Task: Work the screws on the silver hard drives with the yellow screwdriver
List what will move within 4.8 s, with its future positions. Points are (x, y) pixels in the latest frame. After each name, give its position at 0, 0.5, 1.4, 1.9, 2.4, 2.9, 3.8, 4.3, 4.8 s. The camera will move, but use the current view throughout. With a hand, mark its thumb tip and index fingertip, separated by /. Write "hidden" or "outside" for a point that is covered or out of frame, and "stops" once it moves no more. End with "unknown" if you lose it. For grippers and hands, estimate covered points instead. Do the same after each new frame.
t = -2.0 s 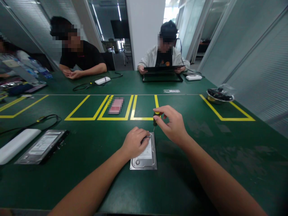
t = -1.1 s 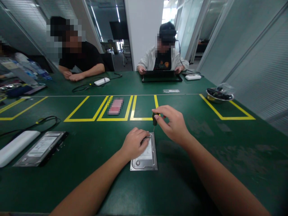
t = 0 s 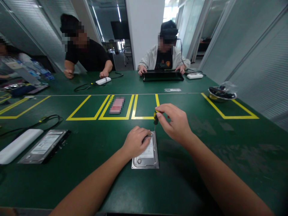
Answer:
left hand: (150, 137)/(152, 135) (153, 134)/(151, 133) (153, 134)/(152, 131) (153, 135)/(152, 132) (153, 135)/(152, 132) (153, 134)/(152, 127) (138, 126)/(137, 125) stops
right hand: (159, 114)/(155, 112) (159, 114)/(156, 113) (157, 116)/(155, 114) (157, 116)/(154, 114) (157, 116)/(154, 115) (157, 116)/(155, 115) (156, 117)/(155, 118) stops

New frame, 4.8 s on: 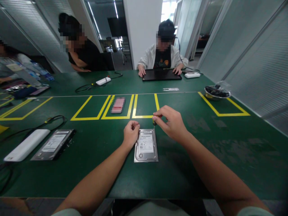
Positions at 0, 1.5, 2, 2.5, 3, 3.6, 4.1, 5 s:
left hand: (139, 125)/(138, 125) (139, 126)/(139, 125) (139, 125)/(139, 125) (139, 126)/(139, 125) (139, 126)/(139, 125) (139, 126)/(139, 125) (141, 126)/(141, 126) (153, 131)/(152, 130)

